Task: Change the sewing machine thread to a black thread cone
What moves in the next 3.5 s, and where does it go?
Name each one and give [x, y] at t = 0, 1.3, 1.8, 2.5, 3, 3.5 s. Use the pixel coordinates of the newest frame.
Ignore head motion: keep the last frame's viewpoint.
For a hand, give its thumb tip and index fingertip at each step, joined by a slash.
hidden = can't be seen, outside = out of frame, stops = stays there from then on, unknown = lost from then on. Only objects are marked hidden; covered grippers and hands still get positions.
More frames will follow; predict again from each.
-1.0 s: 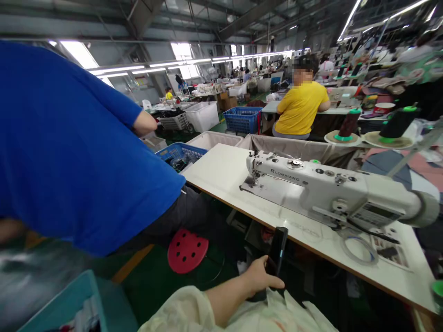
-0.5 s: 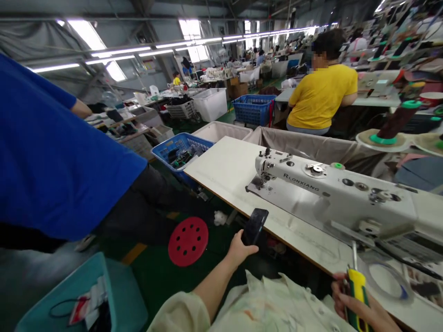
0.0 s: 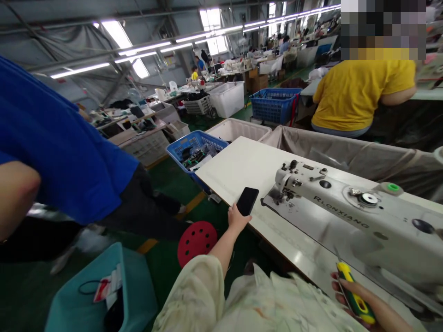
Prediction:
black smartphone: [247, 201] [251, 179] stops
yellow and green screwdriver: [353, 290] [304, 229] [304, 223] [305, 216] [309, 220] [315, 225]
bunch of metal presser feet: hidden [296, 242] [295, 223] [296, 216] stops
pink-handled thread snips: hidden hidden hidden [325, 230] [329, 242] [329, 242]
left hand: [251, 217]/[236, 204] [295, 243]/[298, 241] [298, 224]/[296, 226] [299, 233]/[304, 238] unknown
right hand: [340, 281]/[335, 276] [304, 232]/[303, 228] unknown

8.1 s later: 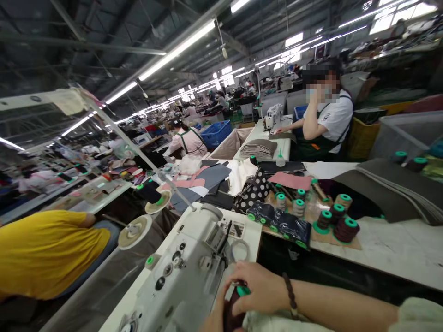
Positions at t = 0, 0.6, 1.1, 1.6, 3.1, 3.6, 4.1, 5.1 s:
maroon thread cone: [236, 305] [403, 213] [391, 223] stops
plastic pack of black thread cones: [279, 222] [279, 222] [277, 219] [274, 221] [268, 222] stops
left hand: [241, 329]/[234, 282] [296, 243]/[296, 240] [302, 230]/[305, 219] [301, 233]/[299, 228] [303, 250]/[300, 248] [297, 254]/[295, 247] [292, 248]/[294, 248] [293, 248]/[296, 242]
right hand: [235, 321]/[225, 292] [405, 213]/[399, 204] [402, 216]/[402, 209] unknown

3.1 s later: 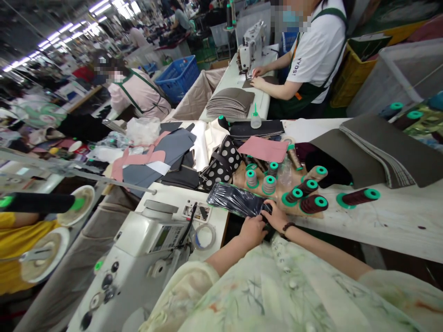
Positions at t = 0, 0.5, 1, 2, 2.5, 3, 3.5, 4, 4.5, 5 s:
black thread cone: [265, 212] [262, 210] [263, 208] [265, 207] [260, 212] [262, 208] [260, 201] [208, 302] outside hidden
left hand: [266, 232]/[264, 228] [260, 236]/[260, 226] [256, 230]/[258, 227] [257, 230]/[261, 222] [265, 221]/[261, 221] [269, 218]/[258, 214] [268, 213]/[253, 198] [195, 308]/[220, 283] outside unknown

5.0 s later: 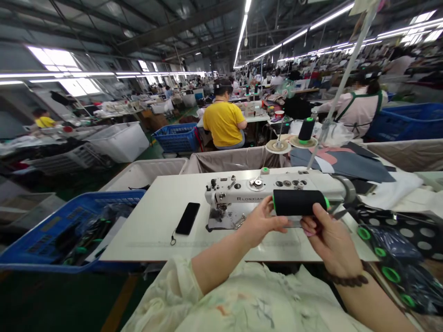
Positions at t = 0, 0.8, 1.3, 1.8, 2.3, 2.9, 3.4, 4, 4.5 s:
pink-handled thread snips: [385, 229] [311, 197] [337, 237] hidden hidden hidden [300, 114] [313, 122] [287, 105]
black thread cone: [299, 203] [279, 190] [300, 240] [290, 153] [284, 102] [280, 130] [279, 135] stops
left hand: [289, 217]/[281, 198] [274, 191]/[276, 188] [266, 198]/[262, 206] [294, 168]/[285, 178] [285, 109]/[281, 115] [277, 135]/[275, 140] [280, 139]/[277, 143] [282, 143]/[281, 145] [281, 146]/[284, 146]
right hand: [313, 203]/[319, 212] [283, 200]/[289, 181] [319, 252]/[302, 218] unknown

